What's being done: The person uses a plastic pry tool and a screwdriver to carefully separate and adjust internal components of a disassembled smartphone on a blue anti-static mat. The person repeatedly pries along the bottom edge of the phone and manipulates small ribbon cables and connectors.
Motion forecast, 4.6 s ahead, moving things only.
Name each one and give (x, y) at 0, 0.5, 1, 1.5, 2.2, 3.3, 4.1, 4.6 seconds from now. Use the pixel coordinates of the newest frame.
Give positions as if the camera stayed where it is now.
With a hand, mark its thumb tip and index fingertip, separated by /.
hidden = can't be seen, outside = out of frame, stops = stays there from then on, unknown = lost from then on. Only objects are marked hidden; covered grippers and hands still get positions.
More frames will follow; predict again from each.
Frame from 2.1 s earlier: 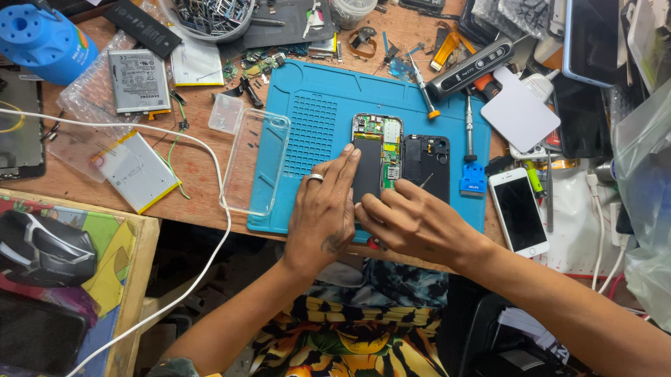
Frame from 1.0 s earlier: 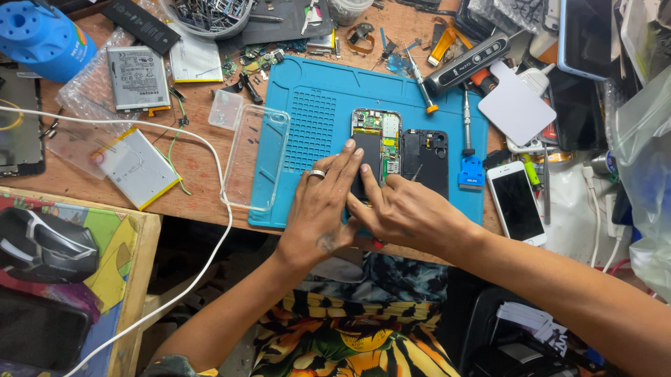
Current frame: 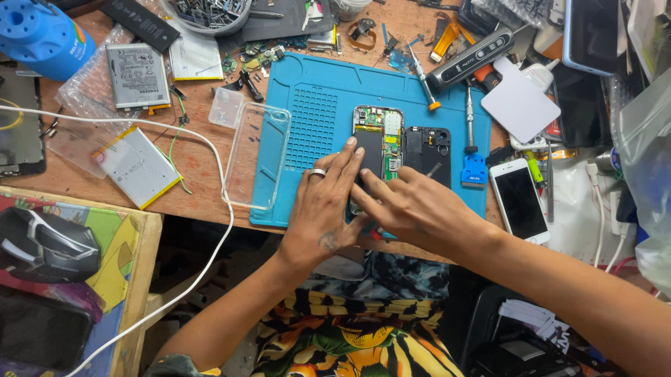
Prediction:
red-capped precision screwdriver: (409, 199) (492, 185) (473, 199) (475, 202) (468, 199) stops
orange and black pry tool: (489, 76) (489, 76) (489, 76) (489, 76) (489, 76) (490, 77) (554, 86) (537, 126)
white plastic card with tab: (520, 105) (520, 105) (520, 105) (520, 105) (520, 105) (520, 105) (510, 115) (503, 122)
left hand: (371, 220)/(354, 150) (378, 217)/(360, 146) (380, 218)/(362, 147) (381, 218)/(363, 148) (382, 219)/(364, 154) stops
right hand: (370, 239)/(356, 178) (487, 187)/(488, 167) (465, 196)/(475, 185) (467, 200)/(476, 186) (462, 192)/(470, 180) (488, 99)/(498, 79) (545, 100)/(561, 77) (513, 134)/(515, 121)

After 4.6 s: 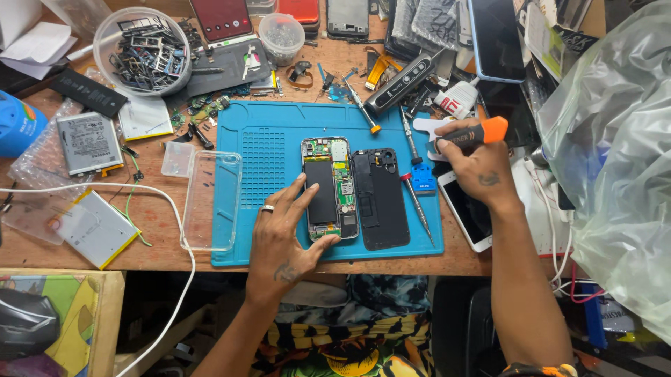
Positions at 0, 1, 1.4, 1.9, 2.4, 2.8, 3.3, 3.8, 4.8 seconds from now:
orange and black pry tool: (469, 135) (387, 242) (382, 240) (382, 241) (382, 247) (380, 249) (379, 249) (374, 258) (370, 261)
white plastic card with tab: (435, 136) (452, 141) stops
right hand: (446, 146)/(445, 134) (370, 256)/(367, 229) (367, 251)/(363, 229) (365, 252)/(364, 228) (365, 260)/(365, 230) (361, 256)/(365, 230) (360, 253)/(364, 230) (358, 271)/(360, 240) (355, 268)/(360, 244)

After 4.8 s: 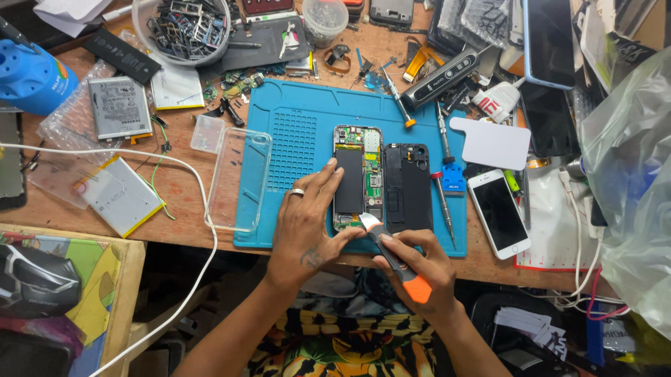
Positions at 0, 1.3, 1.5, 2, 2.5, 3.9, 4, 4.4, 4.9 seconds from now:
orange and black pry tool: (395, 258) (407, 251) (418, 248) (451, 220) (424, 230) (405, 224) (405, 224) (405, 224) (405, 219)
left hand: (365, 237)/(339, 170) (367, 237)/(340, 170) (367, 238)/(340, 172) (366, 237)/(340, 171) (355, 212)/(340, 167) (351, 218)/(337, 165) stops
right hand: (376, 263)/(385, 239) (434, 253)/(409, 237) (436, 252)/(421, 238) (460, 222)/(451, 209) (416, 246)/(416, 214) (396, 238)/(393, 215) (394, 237)/(394, 214) (397, 237)/(394, 214) (393, 231)/(390, 207)

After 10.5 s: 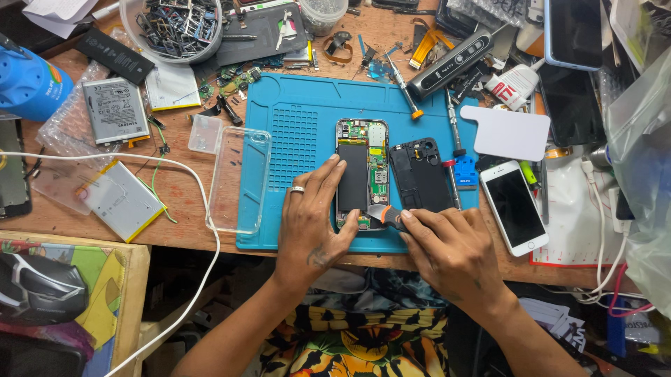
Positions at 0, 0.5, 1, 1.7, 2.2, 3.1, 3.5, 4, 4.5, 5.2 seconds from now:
orange and black pry tool: (413, 226) (413, 227) (411, 227) (412, 228) (413, 224) (413, 222) (414, 225) (415, 234) (417, 237) (402, 252)
left hand: (355, 215)/(340, 163) (347, 217)/(341, 165) (346, 219)/(340, 166) (347, 218)/(340, 166) (347, 217)/(341, 166) (335, 218)/(340, 168) (331, 212)/(340, 168) (332, 207)/(340, 169) (345, 208)/(350, 169) (338, 207)/(347, 171)
right hand: (407, 236)/(406, 213) (405, 237)/(404, 212) (404, 235)/(403, 212) (403, 236)/(405, 214) (405, 235)/(403, 209) (404, 232)/(400, 207) (404, 234)/(402, 210) (405, 244)/(407, 222) (416, 262)/(413, 236) (394, 261)/(402, 248)

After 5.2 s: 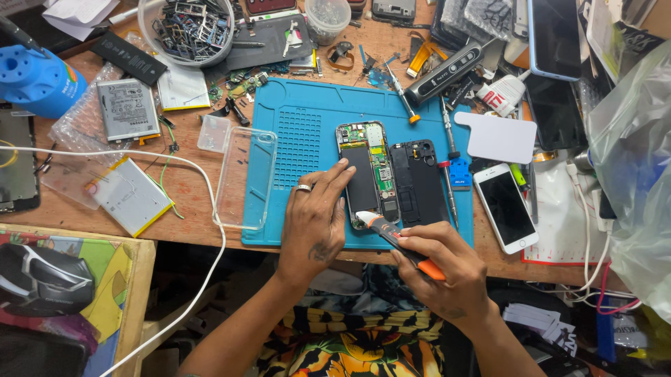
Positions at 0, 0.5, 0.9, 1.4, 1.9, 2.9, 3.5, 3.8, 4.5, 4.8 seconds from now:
orange and black pry tool: (403, 245) (396, 250) (386, 256) (388, 254) (385, 255) (383, 257) (385, 255) (402, 254) stops
left hand: (341, 205)/(349, 170) (343, 203)/(347, 160) (342, 154)/(346, 122) (345, 143)/(350, 117) (340, 146)/(349, 115) (337, 152)/(350, 117) stops
right hand: (395, 254)/(403, 241) (388, 258)/(393, 242) (379, 268)/(382, 250) (378, 260)/(381, 246) (375, 263)/(378, 250) (374, 262)/(378, 252) (377, 265)/(380, 253) (394, 261)/(399, 249) (397, 253)/(403, 243) (393, 255)/(397, 243)

